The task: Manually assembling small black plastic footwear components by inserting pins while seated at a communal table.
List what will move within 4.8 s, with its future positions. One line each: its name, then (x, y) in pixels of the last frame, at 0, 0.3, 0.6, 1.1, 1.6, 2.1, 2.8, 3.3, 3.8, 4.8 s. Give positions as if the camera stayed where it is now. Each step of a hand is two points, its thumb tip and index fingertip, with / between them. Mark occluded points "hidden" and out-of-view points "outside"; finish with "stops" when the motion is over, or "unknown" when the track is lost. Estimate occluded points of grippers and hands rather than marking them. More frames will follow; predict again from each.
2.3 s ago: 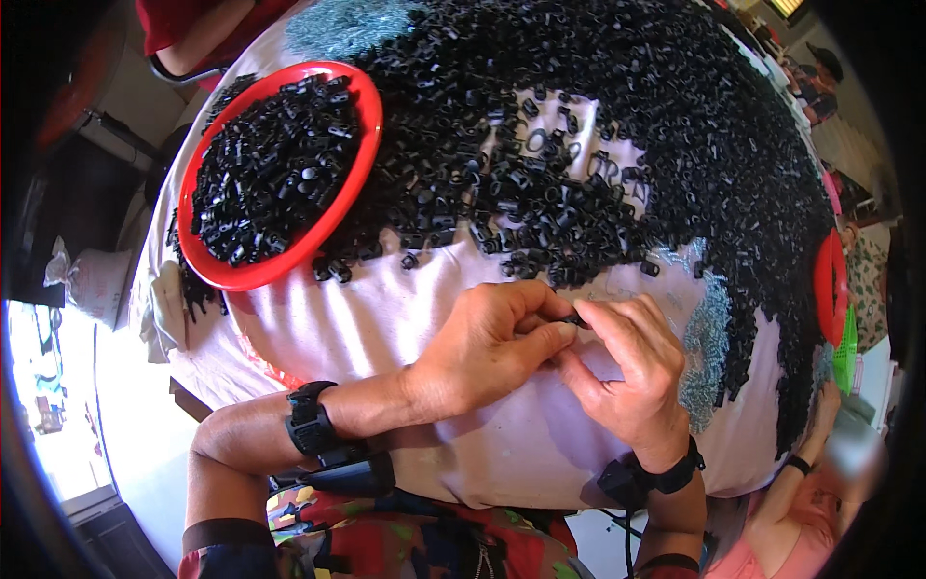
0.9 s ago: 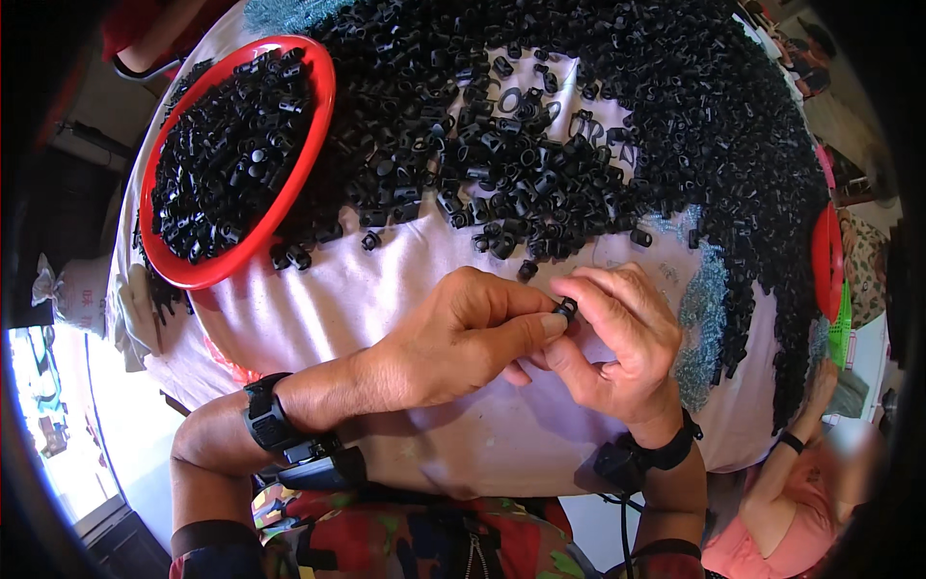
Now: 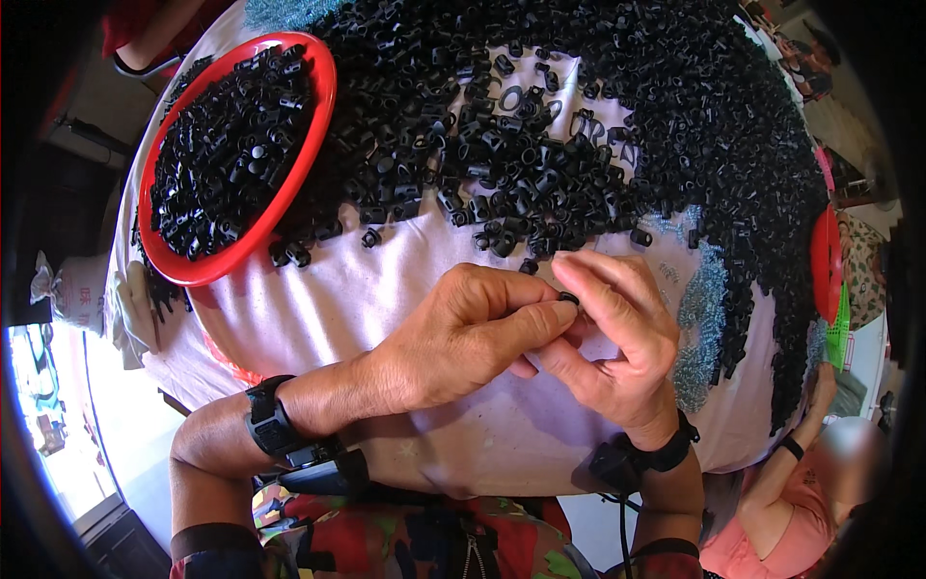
black plastic cord-lock housing: (566, 300) (567, 303) (563, 312) (564, 306) (547, 300) (547, 304) (547, 305) (547, 313) stops
black plastic plunger pin: hidden hidden hidden hidden (575, 297) (567, 301) (560, 305) (560, 310) (561, 312) hidden
left hand: (567, 310)/(581, 328) (559, 302)/(576, 328) (555, 313)/(561, 354) (559, 304)/(575, 326) (537, 295)/(562, 297) (536, 313)/(549, 289) (536, 313)/(543, 294) (528, 323)/(537, 309) (530, 327)/(536, 310) (559, 298)/(564, 310)
right hand: (542, 330)/(559, 259) (544, 326)/(557, 266) (543, 331)/(557, 275) (549, 318)/(560, 264) (582, 306)/(572, 276) (574, 311)/(576, 285) (571, 309)/(571, 293) (569, 317)/(573, 301) (569, 315)/(572, 300) (542, 330)/(558, 265)

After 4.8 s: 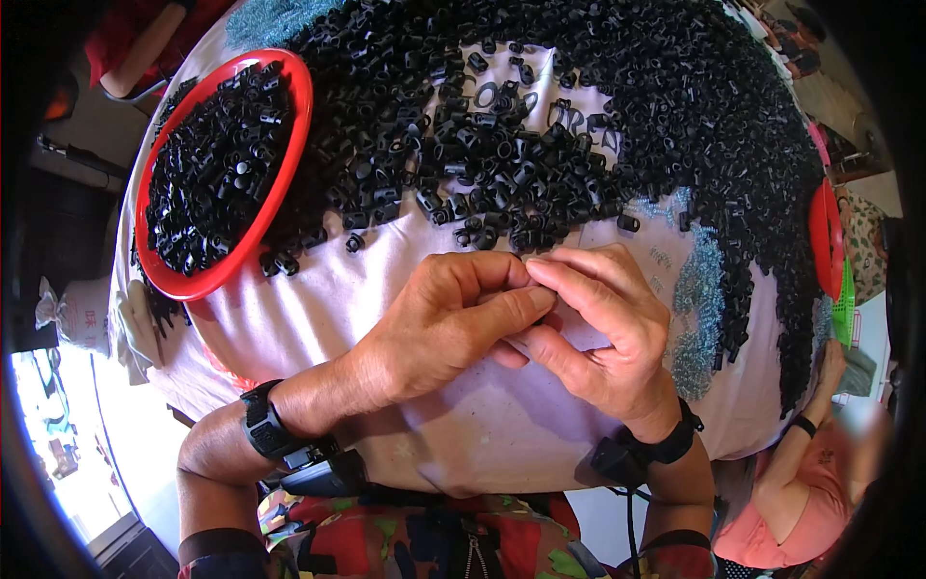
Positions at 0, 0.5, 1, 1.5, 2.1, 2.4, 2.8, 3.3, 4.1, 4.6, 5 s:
off-white cloth: (136, 327) (136, 327) (136, 327) (136, 327) (136, 327) (136, 327) (136, 327) (136, 327) (136, 327) (136, 327) (158, 309)
left hand: (543, 290)/(552, 303) (533, 306)/(551, 319) (534, 290)/(557, 312) (533, 295)/(558, 306) (535, 285)/(539, 298) (547, 309)/(556, 309) (360, 179)/(355, 165) (244, 166)/(242, 121) (565, 278)/(580, 255) (123, 263)/(103, 257) (139, 304)/(135, 309)
right hand: (531, 323)/(538, 257) (530, 325)/(537, 266) (533, 319)/(539, 252) (535, 321)/(544, 264) (536, 320)/(545, 263) (542, 319)/(541, 265) (557, 301)/(556, 276) (607, 245)/(606, 215) (605, 247)/(610, 241) (598, 254)/(597, 246) (581, 270)/(578, 262)

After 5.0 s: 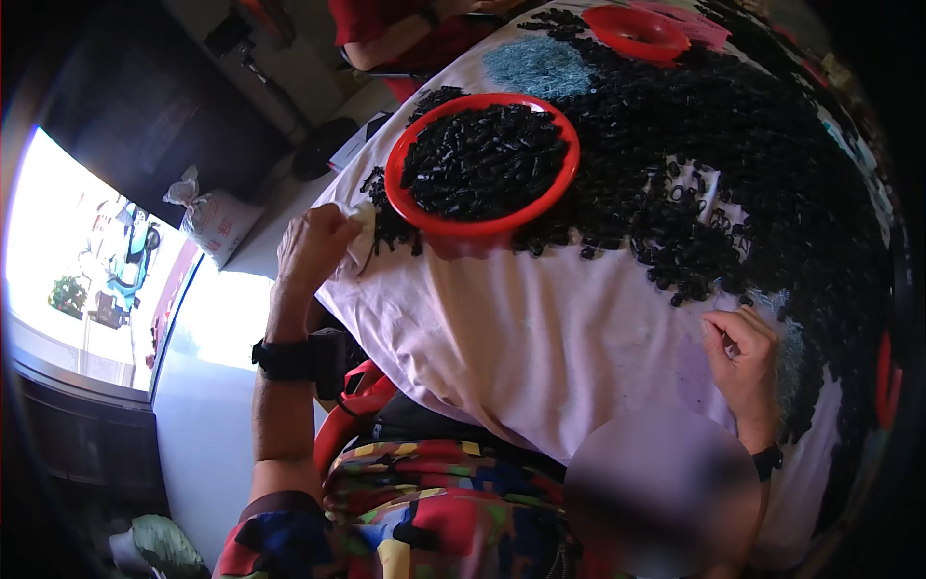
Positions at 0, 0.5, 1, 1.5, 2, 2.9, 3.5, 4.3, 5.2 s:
off-white cloth: (356, 240) (582, 471) (799, 380) (783, 301) (707, 397) (570, 321) (358, 223) (389, 219) (389, 219)
left hand: (353, 222)/(339, 226) (467, 335)/(561, 304) (800, 219)/(831, 271) (799, 172)/(833, 244) (741, 272)/(760, 422) (538, 259)/(553, 239) (349, 219)/(342, 198) (657, 309)/(682, 289) (654, 304)/(666, 290)
right hand: (711, 324)/(711, 317) (714, 334)/(714, 330) (693, 334)/(698, 335) (687, 336)/(692, 336) (685, 337)/(688, 336) (708, 340)/(709, 338) (725, 316)/(725, 287) (725, 317)/(723, 292) (724, 322)/(728, 312)

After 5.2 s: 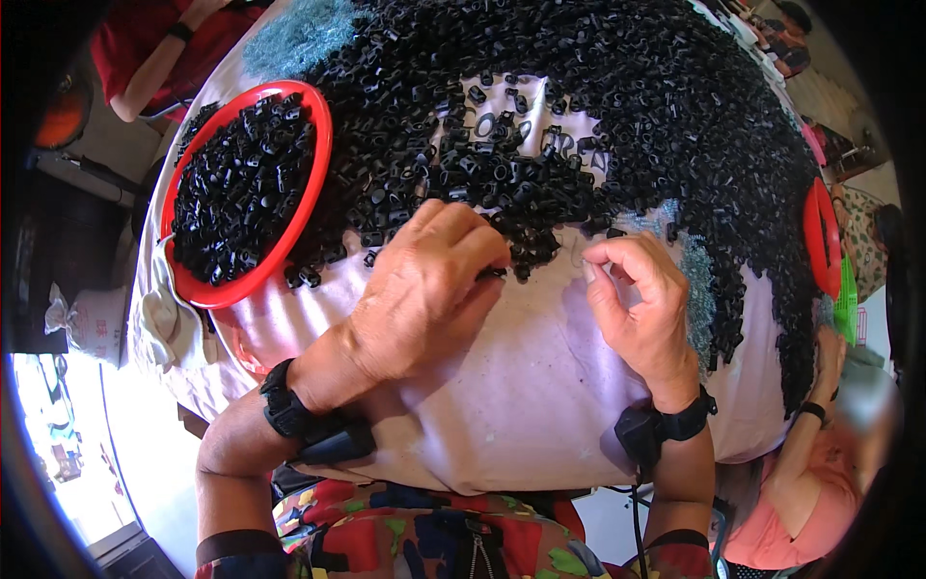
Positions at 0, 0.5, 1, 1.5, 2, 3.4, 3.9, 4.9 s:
black plastic cord-lock housing: (492, 272) (518, 272) (531, 280) (545, 289) (530, 281) (532, 296) (505, 266) (535, 300)
small metal spring: (587, 266) (593, 246) (621, 229) (562, 289) (568, 286) hidden hidden hidden
black plastic plunger pin: hidden hidden hidden hidden hidden hidden (543, 251) (544, 300)
left hand: (487, 282)/(496, 262) (512, 295)/(522, 265) (571, 288)/(586, 271) (528, 279)/(546, 274) (523, 273)/(536, 265) (531, 303)/(542, 295) (503, 264)/(510, 261) (528, 310)/(534, 299)
right hand: (594, 269)/(596, 259) (599, 260)/(597, 247) (630, 242)/(629, 224) (574, 297)/(575, 268) (582, 299)/(581, 283) (583, 284)/(572, 250) (568, 278)/(550, 242) (555, 306)/(543, 280)

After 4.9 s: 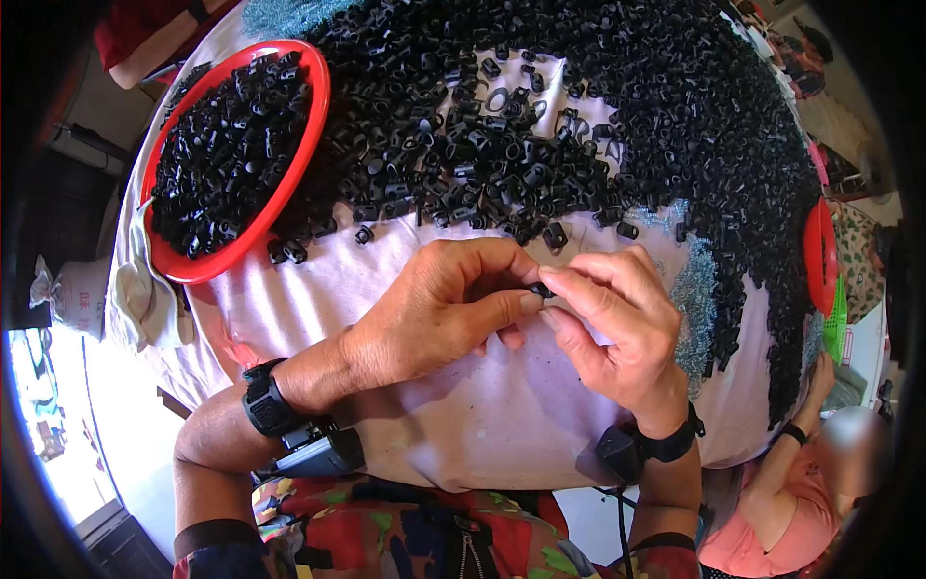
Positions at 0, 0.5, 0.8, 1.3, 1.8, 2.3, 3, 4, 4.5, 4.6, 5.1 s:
black plastic cord-lock housing: (537, 291) (539, 287) (540, 292) (543, 292) (543, 304) (543, 298) (546, 293) (557, 300) (552, 303) (552, 301) (558, 295)
black plastic plunger pin: (548, 292) (575, 283) (559, 288) (561, 289) (557, 301) (558, 294) (557, 292) hidden hidden hidden hidden
left hand: (530, 302)/(535, 289) (533, 297)/(542, 283) (536, 297)/(545, 290) (535, 302)/(543, 294) (525, 311)/(534, 300) (529, 308)/(537, 297) (535, 307)/(533, 302) (554, 283)/(555, 308) (544, 299)/(553, 323) (544, 299)/(555, 320) (554, 291)/(563, 311)
right hand: (558, 299)/(550, 271) (572, 296)/(571, 268) (565, 296)/(566, 272) (564, 301)/(566, 277) (562, 308)/(566, 294) (563, 302)/(566, 286) (560, 306)/(563, 283) (542, 315)/(551, 254) (540, 320)/(549, 265) (539, 320)/(550, 265) (540, 317)/(547, 257)

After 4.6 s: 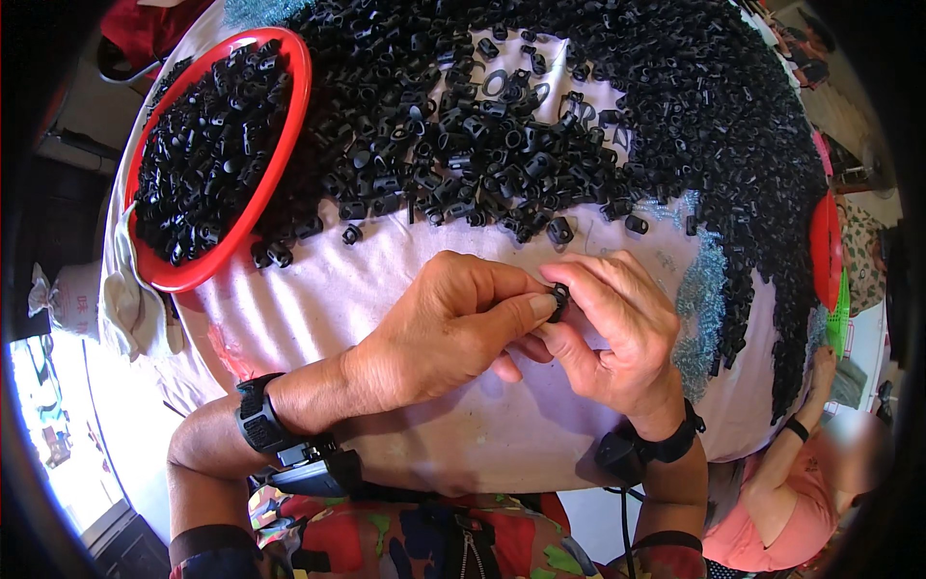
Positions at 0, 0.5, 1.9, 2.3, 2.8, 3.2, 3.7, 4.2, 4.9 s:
left hand: (548, 300)/(559, 321) (560, 293)/(568, 311) (557, 298)/(569, 314) (554, 312)/(565, 319) (551, 311)/(569, 311) (547, 306)/(552, 274) (538, 303)/(551, 270) (540, 295)/(554, 274) (531, 308)/(543, 292)
right hand: (543, 320)/(555, 264) (544, 318)/(553, 256) (546, 308)/(559, 253) (575, 302)/(560, 276) (586, 300)/(576, 278) (588, 298)/(583, 263) (583, 289)/(576, 261) (578, 291)/(578, 264) (571, 304)/(571, 288)

